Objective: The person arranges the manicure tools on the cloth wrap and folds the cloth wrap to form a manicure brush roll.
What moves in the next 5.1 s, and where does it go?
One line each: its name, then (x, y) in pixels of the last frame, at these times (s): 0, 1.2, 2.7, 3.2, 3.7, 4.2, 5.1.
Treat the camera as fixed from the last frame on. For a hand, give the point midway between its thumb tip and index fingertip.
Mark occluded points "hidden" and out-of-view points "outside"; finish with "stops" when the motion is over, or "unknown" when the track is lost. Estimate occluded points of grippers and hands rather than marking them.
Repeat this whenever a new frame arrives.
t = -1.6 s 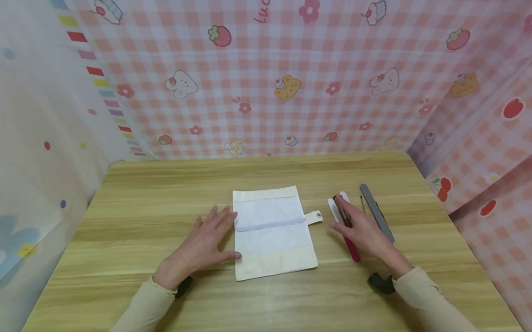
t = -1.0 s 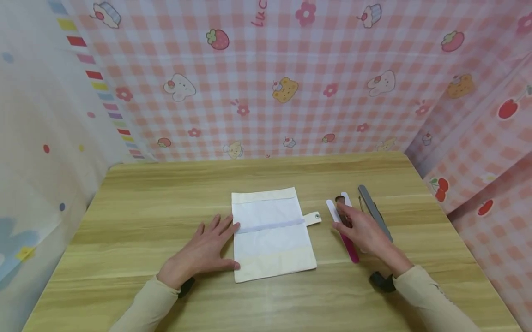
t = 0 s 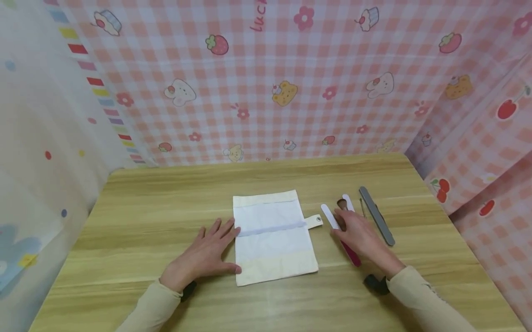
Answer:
pink and white nail file: (341, 235) (336, 214) (265, 191) (254, 193) (247, 198) (247, 202) (245, 224)
right hand: (328, 221) (330, 196) (270, 169) (259, 171) (251, 175) (250, 180) (246, 195)

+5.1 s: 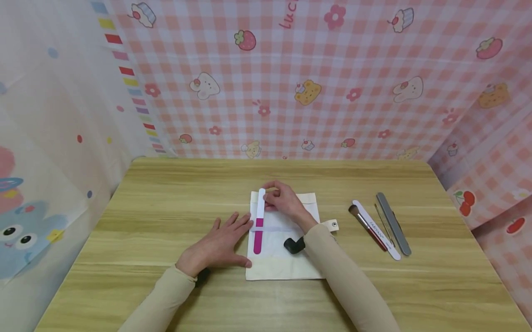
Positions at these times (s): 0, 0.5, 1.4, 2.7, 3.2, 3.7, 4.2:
pink and white nail file: (259, 220) (259, 229) (259, 235) stops
white nail file with lettering: (377, 230) (377, 230) (377, 230) (377, 230) (377, 230) (388, 231) (389, 231)
right hand: (262, 191) (259, 196) (258, 201) (319, 185) (356, 197) (360, 208) (360, 211)

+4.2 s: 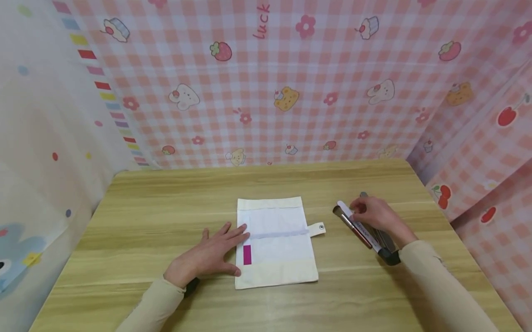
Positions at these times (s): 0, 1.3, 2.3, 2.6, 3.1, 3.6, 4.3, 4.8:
white nail file with lettering: (360, 228) (364, 216) (341, 210) (337, 208) (319, 209) (299, 207) (272, 200) (266, 199)
right hand: (345, 211) (352, 199) (336, 188) (333, 187) (317, 185) (301, 178) (274, 174) (267, 172)

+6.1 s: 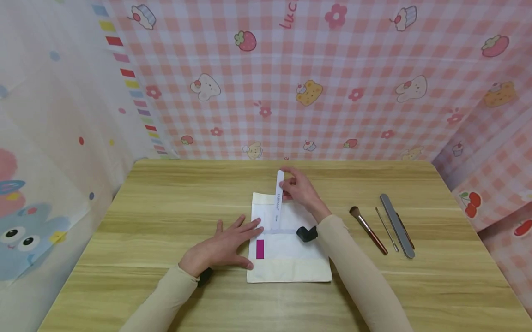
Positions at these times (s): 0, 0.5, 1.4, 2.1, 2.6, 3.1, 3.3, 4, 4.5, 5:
white nail file with lettering: (278, 202) (276, 208) (276, 221) (276, 228) (275, 229) (275, 232) (275, 234) stops
right hand: (278, 176) (276, 182) (275, 192) (274, 200) (273, 199) (272, 204) (272, 205) (272, 208) (280, 198) (304, 193)

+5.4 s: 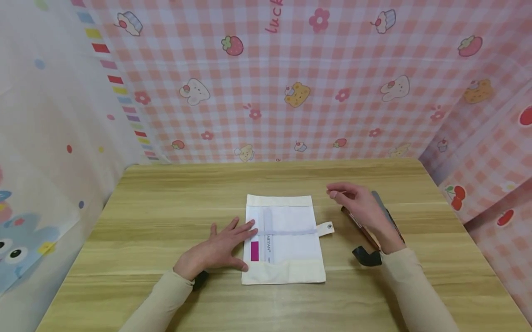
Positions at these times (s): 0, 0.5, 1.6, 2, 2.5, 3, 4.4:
gray nail file: (387, 215) (387, 215) (386, 219) (384, 217) (385, 207) (368, 200) (295, 199)
right hand: (325, 189) (358, 186) (371, 197) (369, 198) (374, 180) (363, 166) (302, 174)

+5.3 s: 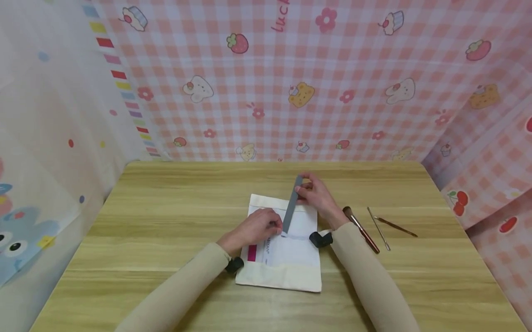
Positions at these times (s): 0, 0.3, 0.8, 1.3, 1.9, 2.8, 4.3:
gray nail file: (292, 206) (290, 210) (290, 211) (289, 212) (288, 215) stops
left hand: (279, 228) (278, 228) (278, 229) (282, 236) (282, 233) (279, 239) (278, 204)
right hand: (295, 181) (293, 184) (293, 186) (290, 187) (290, 190) stops

